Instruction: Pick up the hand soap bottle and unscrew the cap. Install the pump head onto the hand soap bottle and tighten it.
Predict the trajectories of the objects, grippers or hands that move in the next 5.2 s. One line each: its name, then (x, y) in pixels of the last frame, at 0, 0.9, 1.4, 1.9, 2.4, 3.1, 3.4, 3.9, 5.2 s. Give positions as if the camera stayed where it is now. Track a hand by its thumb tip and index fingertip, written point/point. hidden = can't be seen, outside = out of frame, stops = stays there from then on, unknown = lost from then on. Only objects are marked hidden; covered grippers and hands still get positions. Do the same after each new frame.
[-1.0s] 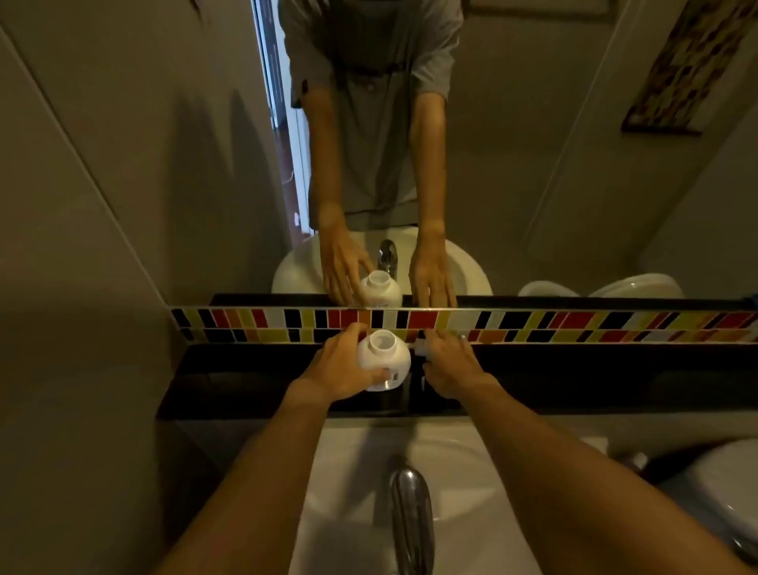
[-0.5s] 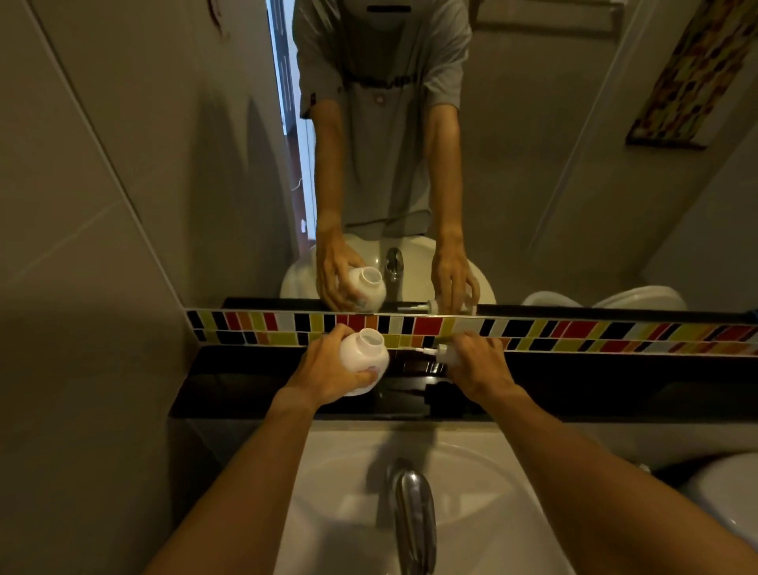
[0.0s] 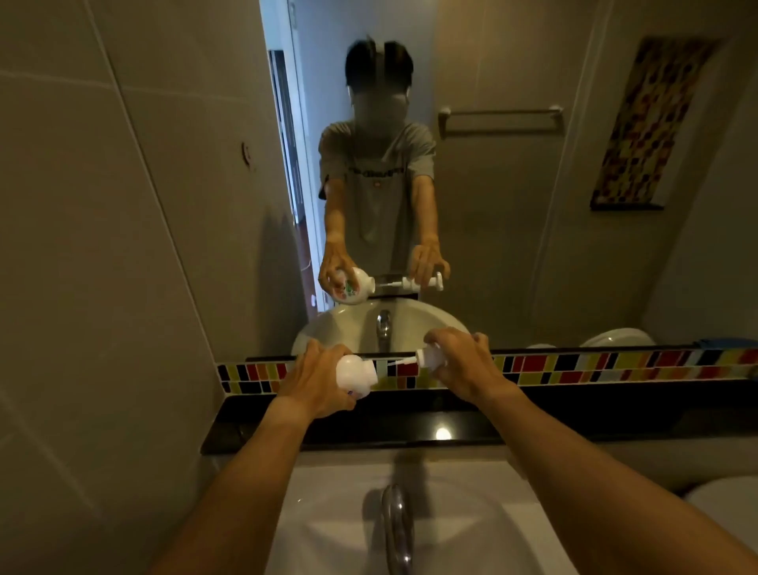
white hand soap bottle: (352, 375) (370, 398) (371, 399) (384, 394) (380, 376) (390, 371) (402, 372) (404, 364) (392, 368)
white pump head: (430, 358) (403, 387) (418, 391) (409, 353) (406, 329) (410, 312) (408, 306) (426, 304) (417, 307)
left hand: (359, 403)/(351, 354) (395, 428)/(381, 375) (398, 426)/(378, 381) (412, 407)/(383, 371) (408, 382)/(381, 357) (415, 362)/(390, 343) (408, 351)/(410, 361) (396, 338)/(402, 352) (375, 341)/(406, 350)
right hand: (429, 365)/(424, 339) (389, 400)/(395, 350) (406, 339)/(399, 390) (401, 341)/(397, 347) (384, 342)/(396, 348) (395, 323)/(393, 332) (404, 321)/(389, 330) (411, 317)/(402, 325) (408, 323)/(394, 328)

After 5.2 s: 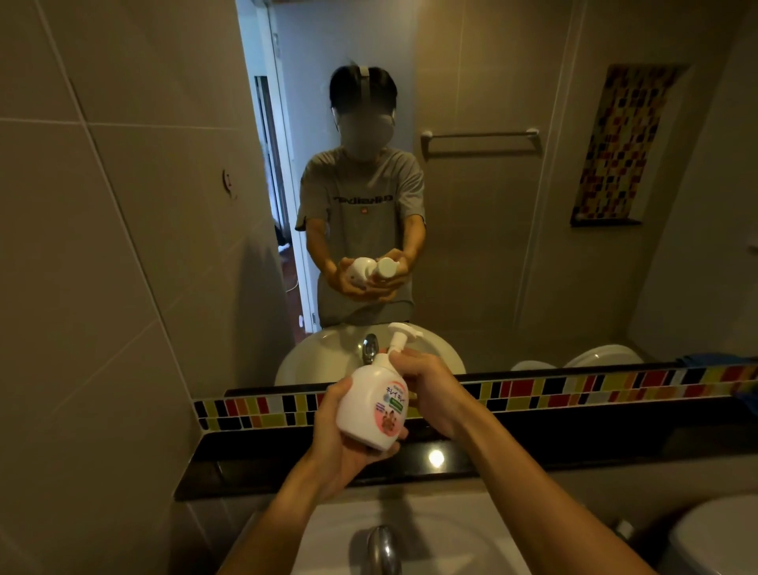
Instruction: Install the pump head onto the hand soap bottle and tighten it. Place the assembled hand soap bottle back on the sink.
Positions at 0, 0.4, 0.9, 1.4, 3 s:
white hand soap bottle: (373, 407) (377, 407) (386, 404) (388, 405) (389, 411)
left hand: (355, 380)/(388, 386) (368, 380)/(376, 380) (397, 396)/(385, 381) (403, 400)/(386, 378) (384, 397)/(383, 379)
right hand: (389, 358)/(375, 363) (386, 355)/(377, 366) (409, 332)/(391, 341) (403, 309)/(378, 322) (401, 318)/(375, 330)

